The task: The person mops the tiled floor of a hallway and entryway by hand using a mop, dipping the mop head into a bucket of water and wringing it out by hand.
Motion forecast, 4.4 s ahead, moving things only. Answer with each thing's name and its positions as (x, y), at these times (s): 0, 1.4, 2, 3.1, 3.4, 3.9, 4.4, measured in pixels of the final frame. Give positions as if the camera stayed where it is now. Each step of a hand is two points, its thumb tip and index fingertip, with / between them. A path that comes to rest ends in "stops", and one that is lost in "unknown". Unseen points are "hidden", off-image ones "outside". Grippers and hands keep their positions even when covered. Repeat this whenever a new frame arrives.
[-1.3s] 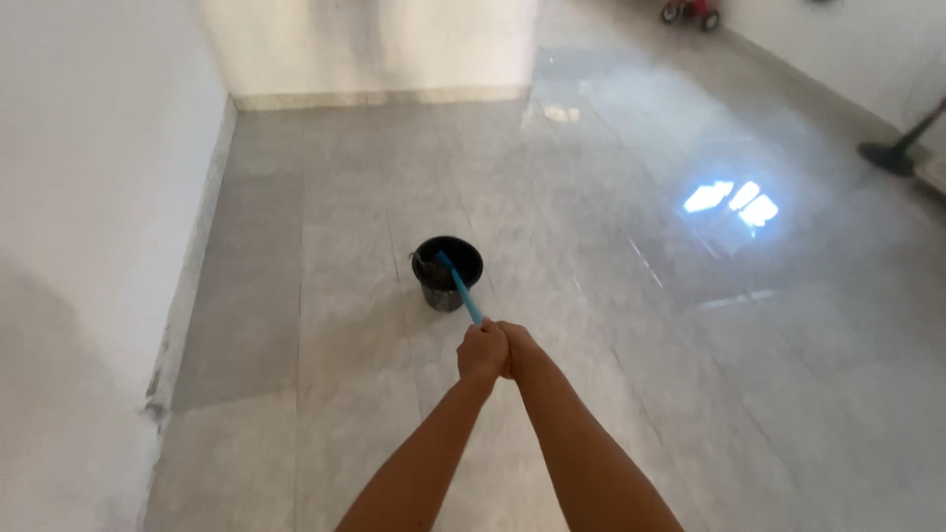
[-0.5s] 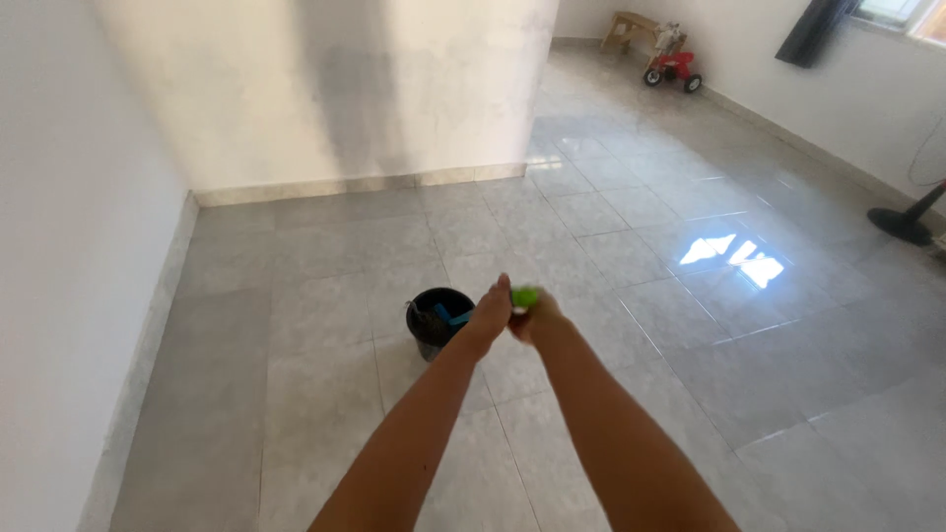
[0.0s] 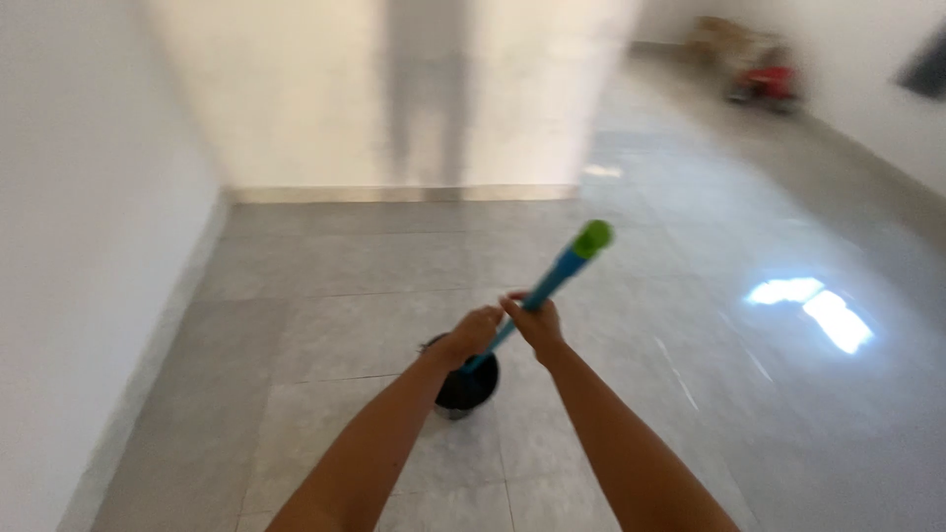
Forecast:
string mop with blue handle: (506, 330) (460, 280) (459, 341) (441, 328) (356, 502) (420, 498) (442, 521)
left hand: (502, 318)/(506, 320) (465, 320)/(457, 321) (419, 364)/(406, 348) (487, 354)/(481, 354) (390, 484)/(383, 485) (432, 515)/(410, 517) (454, 479)/(455, 500)
right hand: (503, 305)/(509, 301) (451, 179)/(459, 208) (439, 335)/(447, 352) (416, 318)/(423, 324) (427, 393)/(423, 382) (467, 480)/(470, 485) (462, 469)/(460, 484)

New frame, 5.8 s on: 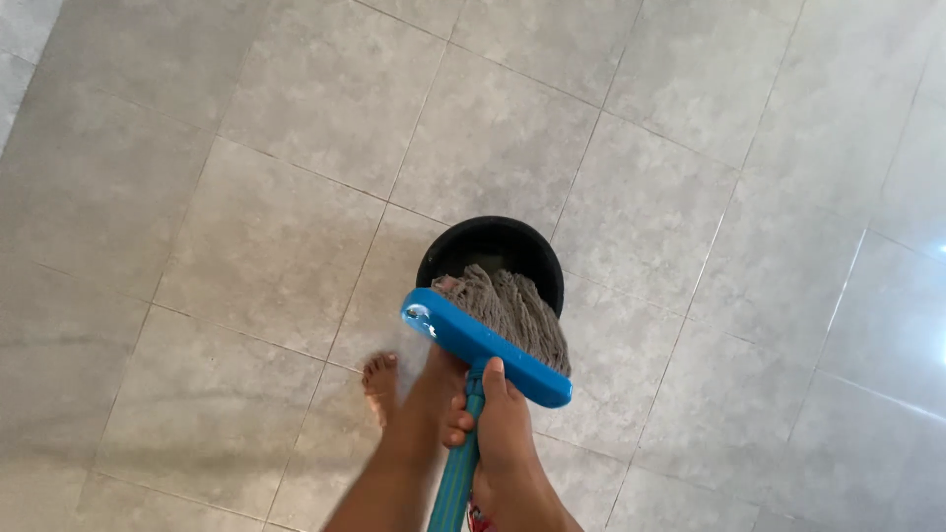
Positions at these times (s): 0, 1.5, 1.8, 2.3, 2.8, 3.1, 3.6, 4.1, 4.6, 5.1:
string mop with blue handle: (473, 406) (413, 409) (402, 402) (392, 409) (417, 414) (403, 416) (410, 377) (386, 406) (266, 418) outside
left hand: (469, 301)/(487, 324) (449, 323)/(452, 326) (444, 336)/(445, 335) (447, 344)/(444, 334) (475, 335)/(499, 293) (475, 339)/(490, 290) (475, 329)/(489, 305) (451, 352)/(453, 354) (267, 443)/(280, 437) outside
right hand: (497, 360)/(470, 374) (491, 256)/(516, 252) (539, 303)/(526, 294) (563, 243)/(532, 226) (513, 264)/(512, 275) (512, 292)/(518, 291) (522, 257)/(532, 255) (496, 255)/(511, 251) (417, 243)/(422, 243) outside/(120, 441)

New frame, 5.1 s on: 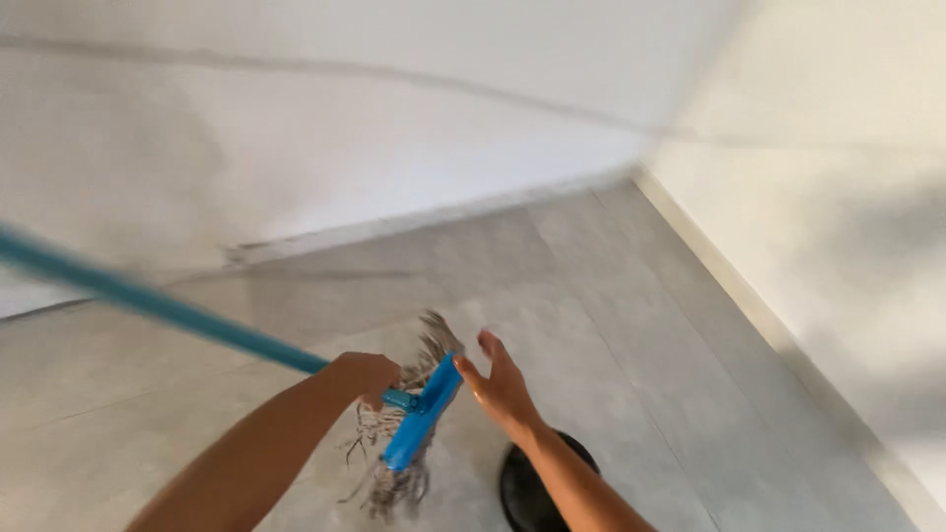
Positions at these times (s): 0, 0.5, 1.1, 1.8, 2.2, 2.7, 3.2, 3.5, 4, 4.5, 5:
string mop with blue handle: (318, 366) (233, 369) outside outside outside hidden outside outside hidden hidden hidden
left hand: (371, 410)/(384, 398) (240, 424)/(262, 420) (81, 469)/(87, 467) outside outside unknown
right hand: (455, 359)/(481, 334) (49, 349)/(78, 290) outside outside unknown

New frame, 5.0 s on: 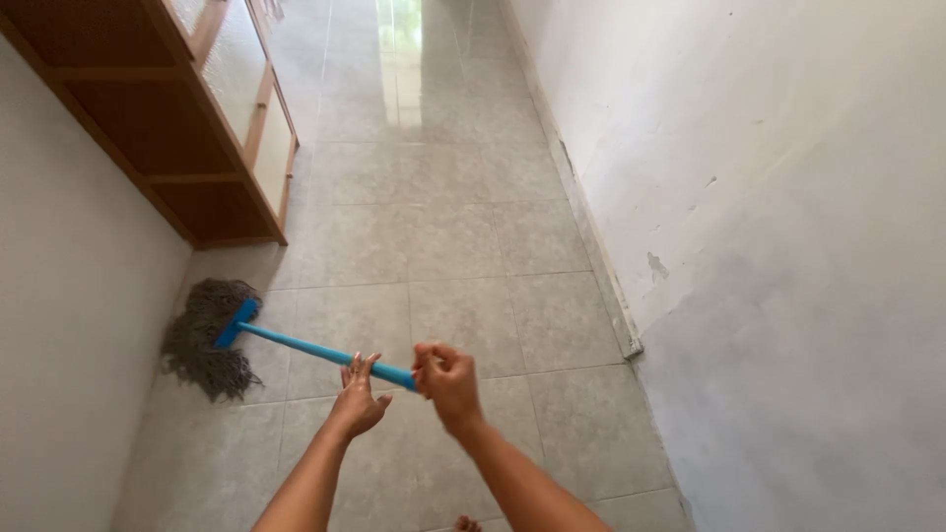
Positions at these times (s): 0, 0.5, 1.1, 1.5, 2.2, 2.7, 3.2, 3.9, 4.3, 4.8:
string mop with blue handle: (328, 355) (403, 317) (497, 278) (390, 321) (513, 303) (539, 321) (306, 415) (615, 390) (521, 459) (349, 521)
left hand: (391, 398)/(376, 353) (445, 348)/(436, 342) (541, 309)/(546, 306) (423, 344)/(426, 333) (534, 328)/(543, 322) (583, 342)/(587, 338) (332, 424)/(331, 421) (632, 398)/(638, 394) (546, 447)/(548, 435) (372, 509)/(380, 494)
right hand: (420, 340)/(415, 363) (593, 253)/(565, 280) (720, 177)/(694, 211) (553, 239)/(527, 251) (662, 203)/(665, 247) (754, 223)/(757, 267) (421, 349)/(421, 374) (846, 364)/(828, 421) (769, 409)/(771, 458) (496, 519)/outside

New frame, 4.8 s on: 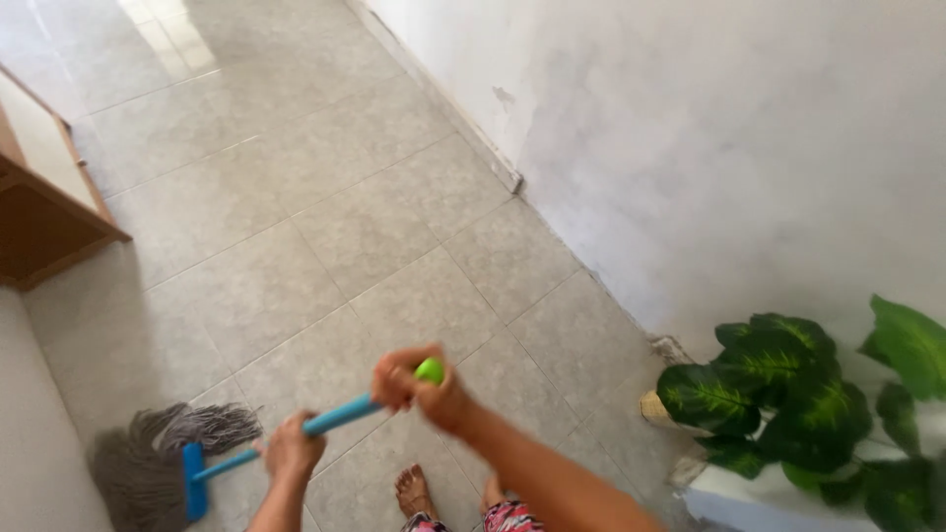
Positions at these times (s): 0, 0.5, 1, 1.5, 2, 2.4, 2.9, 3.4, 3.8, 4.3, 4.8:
string mop with blue handle: (273, 443) (472, 330) (316, 499) (479, 400) (478, 451) outside (562, 472) outside outside outside (480, 351)
left hand: (314, 431)/(318, 417) (501, 315)/(508, 302) (358, 453)/(356, 433) (502, 364)/(512, 346) (497, 401)/(497, 365) outside/(351, 512) (570, 407)/(582, 391) (460, 531)/(461, 514) outside (653, 518)/(671, 498) (500, 406)/(456, 356)
right hand: (383, 364)/(388, 391) (659, 273)/(676, 322) (443, 395)/(467, 420) (692, 342)/(705, 386) (704, 382)/(725, 413) outside outside outside outside outside (574, 455)/(555, 462)

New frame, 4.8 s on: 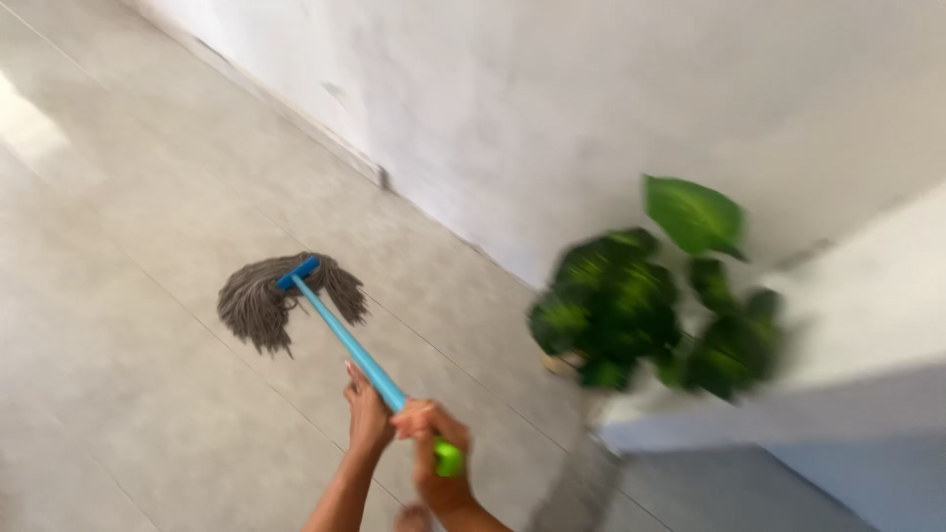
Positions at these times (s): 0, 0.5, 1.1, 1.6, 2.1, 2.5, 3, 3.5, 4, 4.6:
string mop with blue handle: (352, 344) (318, 244) (481, 365) (397, 287) (413, 294) (403, 282) (375, 251) (514, 365) (559, 417) (535, 366)
left hand: (408, 399)/(353, 359) (365, 333)/(329, 286) (545, 404)/(524, 406) (425, 340)/(424, 320) (465, 344)/(451, 343) (444, 333)/(445, 323) (405, 309)/(410, 270) (530, 418)/(551, 387) (584, 459)/(580, 446) (533, 405)/(560, 404)
right hand: (419, 415)/(407, 426) (405, 282)/(393, 282) (679, 446)/(645, 448) (446, 328)/(438, 347) (506, 334)/(495, 359) (500, 318)/(493, 346) (437, 281)/(431, 299) (664, 478)/(640, 499) outside (676, 497)/(659, 522)

